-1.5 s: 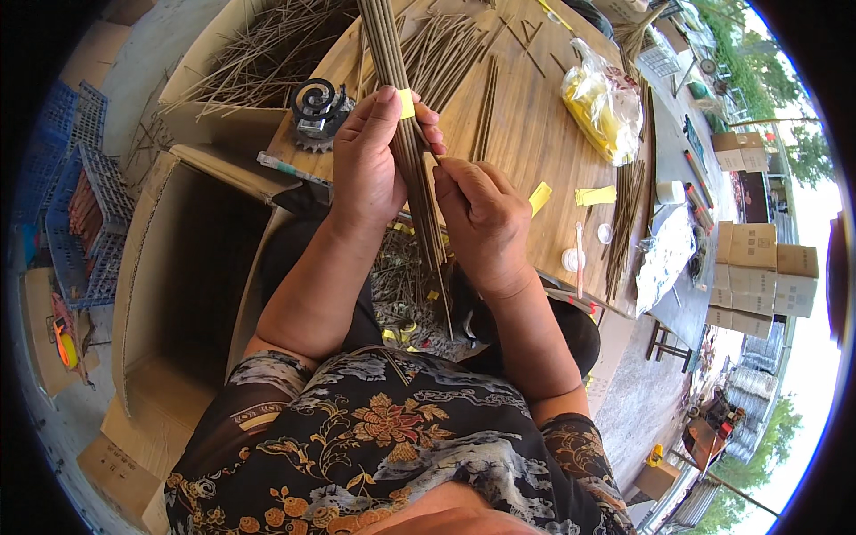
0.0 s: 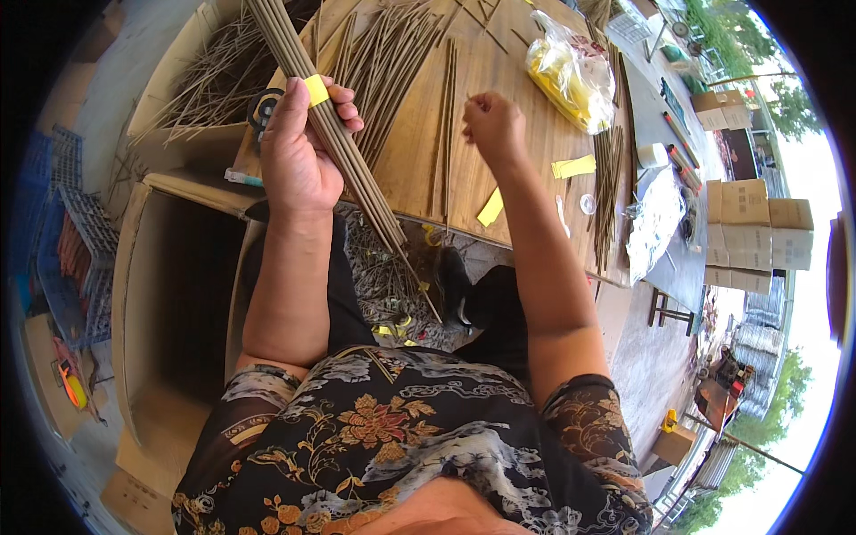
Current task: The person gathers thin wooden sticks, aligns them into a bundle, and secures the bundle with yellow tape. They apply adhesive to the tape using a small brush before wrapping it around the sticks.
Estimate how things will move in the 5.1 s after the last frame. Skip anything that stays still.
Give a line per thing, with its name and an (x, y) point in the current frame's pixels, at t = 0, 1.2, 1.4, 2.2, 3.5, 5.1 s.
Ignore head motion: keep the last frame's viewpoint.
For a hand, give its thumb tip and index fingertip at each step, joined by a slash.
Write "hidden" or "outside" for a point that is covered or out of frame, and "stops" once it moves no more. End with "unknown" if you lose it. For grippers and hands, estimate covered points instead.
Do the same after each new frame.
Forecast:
bundle of thin sticks with yellow band: (325, 110) (327, 109) (326, 107) (313, 100) (334, 110) (291, 105)
thin wooden stick: hidden (524, 125) (533, 155) (381, 139) (376, 133) hidden
left hand: (290, 83)/(324, 84) (292, 81)/(328, 80) (294, 78)/(327, 80) (271, 76)/(313, 68) (307, 84)/(344, 76) (251, 84)/(289, 75)
right hand: (468, 105)/(468, 107) (538, 141)/(539, 130) (522, 146)/(512, 125) (460, 237)/(443, 209) (429, 205)/(422, 209) (405, 202)/(403, 201)

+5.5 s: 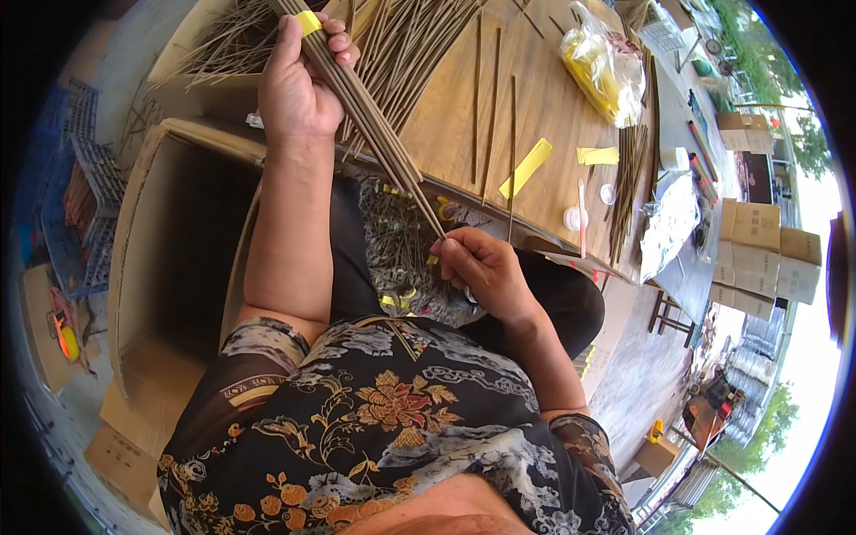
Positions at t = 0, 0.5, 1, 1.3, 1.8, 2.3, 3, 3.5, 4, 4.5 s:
bundle of thin sticks with yellow band: (321, 48) (346, 49) (342, 50) (336, 48) (358, 49) (364, 50) (353, 57) (365, 58) (413, 71) (531, 229)
left hand: (282, 21)/(320, 19) (313, 25)/(350, 27) (310, 26)/(345, 28) (304, 27)/(340, 28) (334, 29)/(368, 34) (337, 29)/(373, 34) (318, 28)/(354, 30) (334, 28)/(372, 30) (389, 39)/(428, 57) (528, 196)/(546, 234)
right hand: (448, 245)/(435, 251) (444, 229)/(434, 239) (443, 230)/(430, 237) (453, 253)/(444, 263) (442, 224)/(430, 233) (441, 231)/(431, 241) (433, 229)/(431, 226) (430, 216)/(436, 219) (539, 195)/(529, 197) (676, 94)/(671, 48)

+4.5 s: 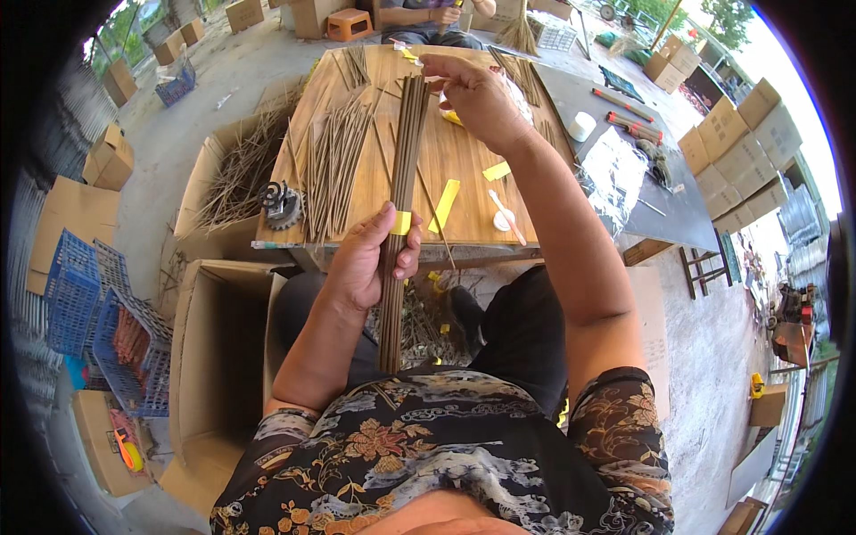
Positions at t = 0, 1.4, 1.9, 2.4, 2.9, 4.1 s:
bundle of thin sticks with yellow band: (400, 222) (353, 140) (368, 149) (372, 193) (389, 222) (375, 215)
left hand: (384, 204)/(414, 221) (367, 94)/(363, 94) (389, 74)/(376, 75) (358, 78)/(352, 83) (368, 102)/(364, 114) (415, 172)/(412, 173)
right hand: (450, 84)/(426, 63) (354, 202)/(364, 187) (349, 181)/(360, 178) (339, 201)/(349, 195) (362, 237)/(377, 228) (373, 240)/(379, 203)

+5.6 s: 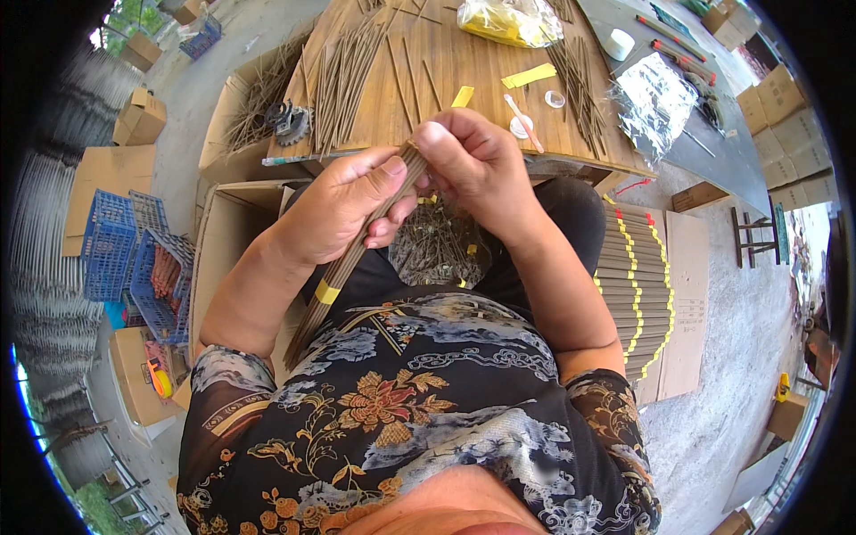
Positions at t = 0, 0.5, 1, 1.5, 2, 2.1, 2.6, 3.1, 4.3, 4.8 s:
bundle of thin sticks with yellow band: (342, 265) (349, 258) (320, 246) (311, 237) (309, 238) (310, 237) (316, 238) (323, 253) (325, 267) (333, 261)
yellow tape strip: (461, 100) (461, 100) (461, 100) (461, 100) (461, 100) (454, 113) (466, 80) (398, 165) (359, 167) (364, 165)
left hand: (401, 159)/(421, 183) (390, 166)/(411, 191) (349, 160)/(367, 181) (335, 159)/(353, 179) (335, 160)/(353, 180) (336, 160)/(353, 180) (348, 157)/(367, 177) (362, 164)/(382, 183) (362, 176)/(389, 196) (359, 172)/(389, 181)
right hand: (421, 139)/(419, 146) (406, 180)/(405, 167) (457, 162)/(475, 152) (406, 127)/(414, 122) (459, 147)/(461, 138) (461, 144)/(462, 138) (480, 86)/(484, 81) (421, 149)/(413, 150) (380, 184)/(404, 183) (385, 175)/(412, 166)

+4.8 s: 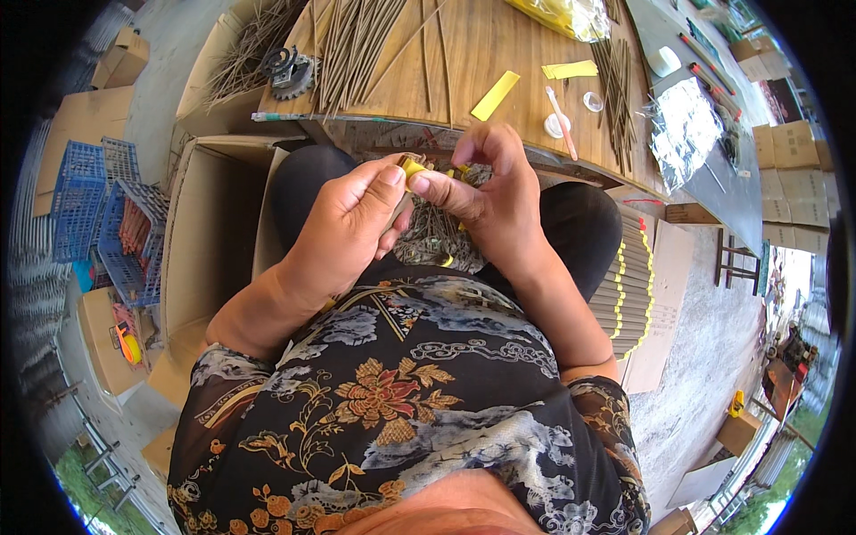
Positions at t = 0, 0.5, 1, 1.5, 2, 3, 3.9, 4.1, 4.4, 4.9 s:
bundle of thin sticks with yellow band: (350, 274) (400, 242) (403, 264) (401, 271) (409, 253) (406, 253) (408, 251) (408, 251) (410, 244) (415, 231)
yellow tape strip: (415, 171) (411, 162) (415, 183) (429, 200) (434, 171) (449, 200) (454, 203) (455, 204) (450, 198) (412, 166)
left hand: (396, 170)/(426, 180) (427, 204)/(438, 161) (435, 212)/(449, 163) (447, 211)/(449, 175) (438, 202)/(431, 150) (427, 201)/(448, 187) (432, 205)/(452, 192) (433, 205)/(452, 194) (428, 199)/(446, 183) (428, 198)/(438, 171)
right hand: (425, 174)/(457, 167) (442, 207)/(440, 212) (453, 233)/(445, 225) (461, 241)/(448, 221) (447, 233)/(463, 187) (444, 221)/(470, 227) (444, 227)/(469, 235) (444, 227)/(471, 235) (455, 201)/(487, 212) (441, 210)/(441, 223)

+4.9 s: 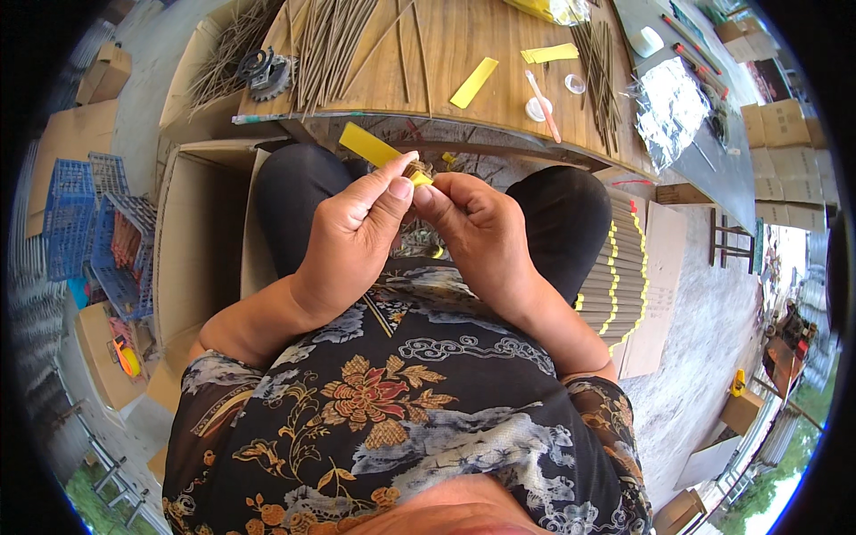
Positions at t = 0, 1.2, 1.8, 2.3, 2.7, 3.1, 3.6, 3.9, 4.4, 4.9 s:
bundle of thin sticks with yellow band: (395, 221) (383, 262) (384, 260) (392, 244) (401, 223) (395, 227) (384, 253) (385, 265) (393, 271) (393, 268)
yellow tape strip: (381, 152) (397, 189) (430, 199) (431, 189) (385, 153) (380, 149) (410, 172) (403, 183) (425, 188) (437, 221)
left hand: (405, 186)/(415, 159) (418, 201)/(416, 157) (417, 196)/(414, 153) (415, 187)/(418, 161) (412, 184)/(409, 184) (402, 181)/(407, 183) (406, 182)/(413, 189) (426, 199)/(431, 200) (444, 209)/(446, 197) (427, 217)/(444, 195)
right hand: (419, 198)/(421, 212) (437, 228)/(426, 205) (435, 228)/(457, 217) (439, 197)/(469, 190) (428, 199)/(429, 207) (423, 196)/(412, 199) (430, 212)/(421, 200) (443, 230)/(433, 216) (453, 226)/(440, 211) (454, 233)/(442, 217)

